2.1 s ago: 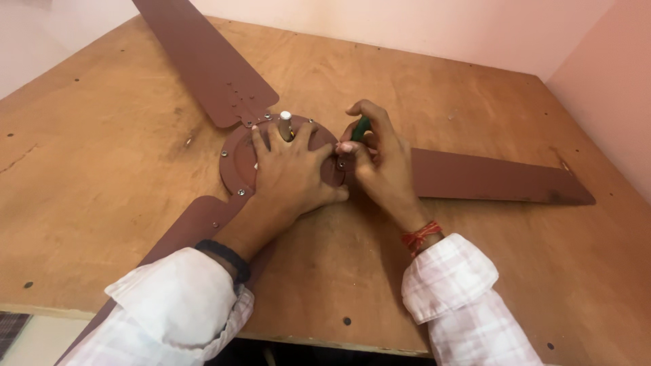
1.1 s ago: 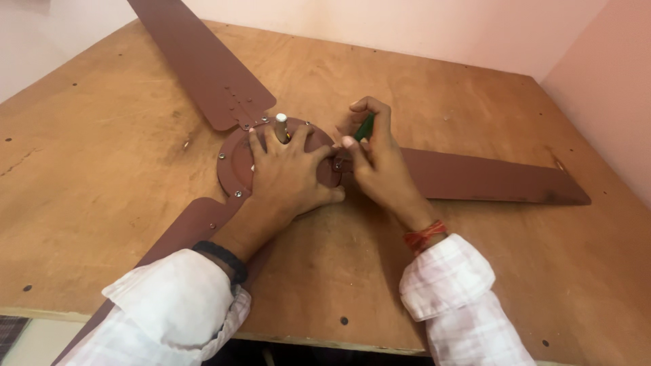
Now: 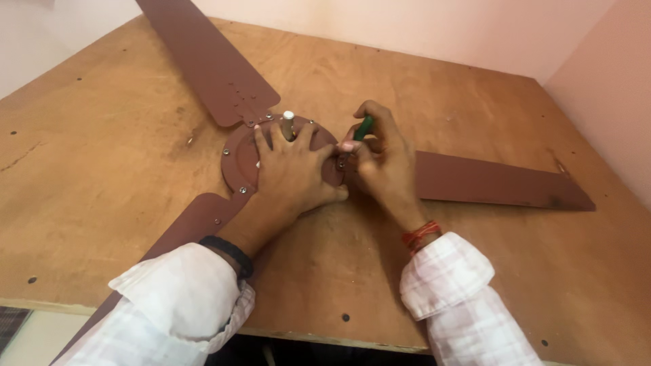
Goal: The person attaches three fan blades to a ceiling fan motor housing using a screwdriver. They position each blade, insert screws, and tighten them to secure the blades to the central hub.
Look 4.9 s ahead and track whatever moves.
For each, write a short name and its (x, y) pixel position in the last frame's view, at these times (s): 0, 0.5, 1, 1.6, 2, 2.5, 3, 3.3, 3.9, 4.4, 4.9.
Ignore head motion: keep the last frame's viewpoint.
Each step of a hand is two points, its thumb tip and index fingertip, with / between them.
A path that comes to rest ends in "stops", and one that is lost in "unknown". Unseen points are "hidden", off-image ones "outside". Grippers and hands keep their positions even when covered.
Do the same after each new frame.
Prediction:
green-handled screwdriver: (361, 131) (371, 135) (366, 145) (360, 155) (361, 154) (361, 153) hidden hidden hidden hidden hidden
right hand: (351, 144)/(358, 113) (359, 143)/(364, 122) (351, 153)/(357, 147) (352, 154)/(378, 151) (345, 160)/(345, 147) (359, 151)/(378, 142) (357, 159)/(371, 149) (354, 166)/(367, 153) (353, 159)/(377, 152) (357, 165)/(360, 159) (359, 164)/(377, 157)

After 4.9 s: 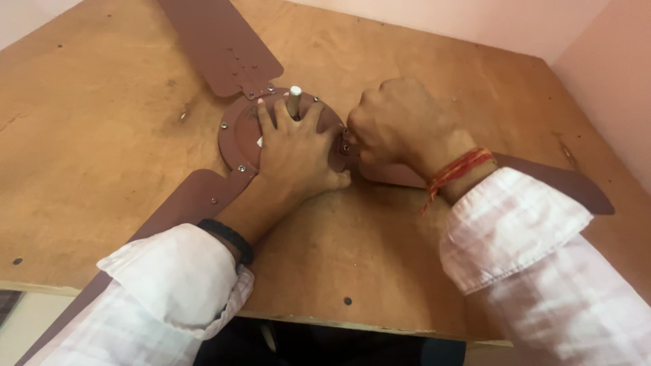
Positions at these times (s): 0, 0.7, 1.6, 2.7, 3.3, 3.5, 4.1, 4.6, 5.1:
green-handled screwdriver: hidden (358, 104) (359, 101) (369, 107) (371, 107) (361, 111) (356, 113) (369, 96) (368, 98)
left hand: (342, 180)/(336, 133) (346, 179)/(338, 120) (345, 174)/(336, 119) (344, 174)/(335, 120) (344, 174)/(338, 119) (344, 176)/(339, 121) (346, 167)/(339, 115) (346, 171)/(336, 116) (346, 174)/(335, 117)
right hand: (360, 142)/(380, 135) (336, 110)/(335, 78) (360, 122)/(357, 62) (358, 122)/(368, 80) (363, 121)/(371, 74) (360, 130)/(353, 88) (354, 122)/(356, 77) (356, 103)/(366, 64) (357, 105)/(364, 76)

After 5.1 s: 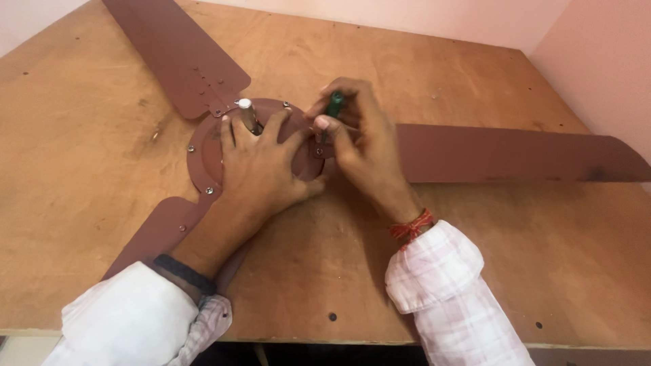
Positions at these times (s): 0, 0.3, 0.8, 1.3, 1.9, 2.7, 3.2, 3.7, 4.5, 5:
green-handled screwdriver: (333, 110) (337, 111) (338, 120) (337, 113) (331, 118) (344, 112) (334, 124) (336, 117) (343, 114) (344, 111)
left hand: (322, 187)/(306, 128) (322, 185)/(308, 127) (324, 185)/(307, 128) (322, 185)/(308, 131) (321, 187)/(307, 135) (339, 225)/(333, 166) (359, 227)/(361, 175) (385, 217)/(392, 173) (335, 165)/(342, 146) (304, 203)/(309, 136)
right hand: (322, 118)/(326, 87) (318, 110)/(330, 87) (313, 123)/(320, 94) (329, 125)/(308, 83) (334, 130)/(324, 95) (335, 127)/(339, 81) (327, 131)/(328, 90) (328, 125)/(331, 84) (336, 138)/(336, 83) (331, 117)/(340, 78)

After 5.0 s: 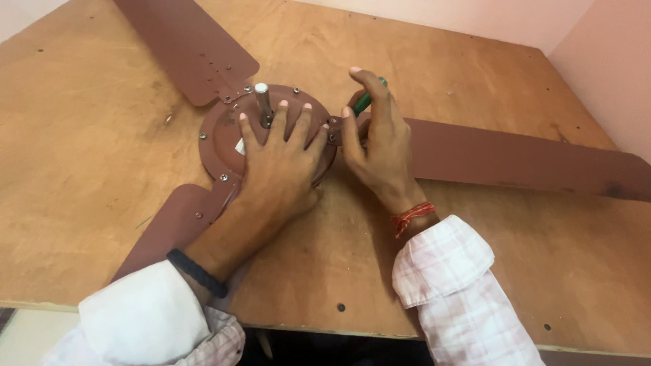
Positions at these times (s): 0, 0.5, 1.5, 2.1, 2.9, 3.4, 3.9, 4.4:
right hand: (348, 109)/(360, 69) (348, 110)/(357, 71) (346, 116)/(356, 67) (339, 119)/(347, 65) (347, 116)/(343, 68) (348, 115)/(342, 67) (349, 113)/(347, 78) (331, 109)/(356, 51)

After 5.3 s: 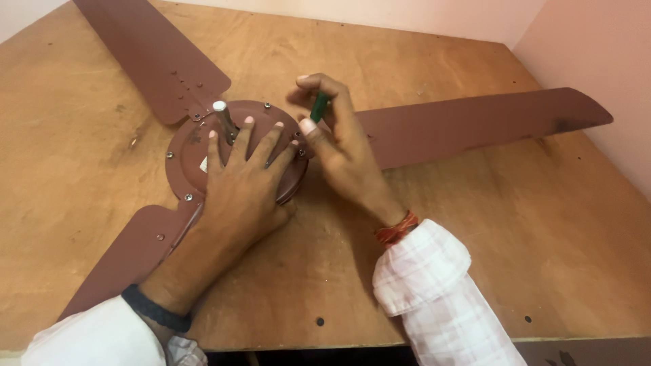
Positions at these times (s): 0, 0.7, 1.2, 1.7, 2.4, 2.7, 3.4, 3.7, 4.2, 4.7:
right hand: (307, 123)/(306, 87) (300, 127)/(288, 94) (313, 121)/(313, 76) (299, 122)/(312, 74) (313, 125)/(302, 90) (317, 128)/(302, 90) (311, 125)/(306, 90) (320, 116)/(310, 81) (303, 120)/(316, 75) (296, 122)/(310, 83)

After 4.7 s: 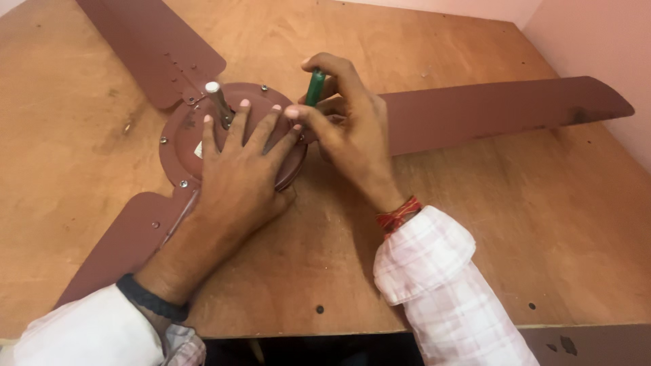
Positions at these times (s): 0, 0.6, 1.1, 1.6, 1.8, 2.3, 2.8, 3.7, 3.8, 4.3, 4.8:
green-handled screwdriver: (313, 95) (310, 96) (312, 99) (312, 101) (313, 101) (316, 100) (311, 104) (315, 105) (315, 106) (326, 104) (389, 75)
brown three-blade ceiling fan: (232, 141) (233, 143) (231, 143) (233, 144) (233, 143) (232, 147) (232, 145) (233, 146) (233, 147) (233, 148) (243, 153)
left hand: (287, 194)/(296, 128) (288, 198)/(298, 128) (288, 196)/(298, 126) (288, 193)/(300, 130) (287, 192)/(299, 130) (288, 199)/(297, 131) (286, 199)/(294, 136) (289, 198)/(297, 131) (289, 197)/(297, 132) (287, 197)/(294, 137) (281, 215)/(297, 156)
right hand: (293, 106)/(307, 62) (307, 99)/(297, 71) (318, 110)/(303, 80) (316, 109)/(304, 80) (314, 108)/(303, 78) (306, 117)/(306, 62) (313, 119)/(300, 79) (317, 118)/(307, 77) (317, 120)/(307, 79) (310, 117)/(325, 60) (373, 85)/(411, 30)

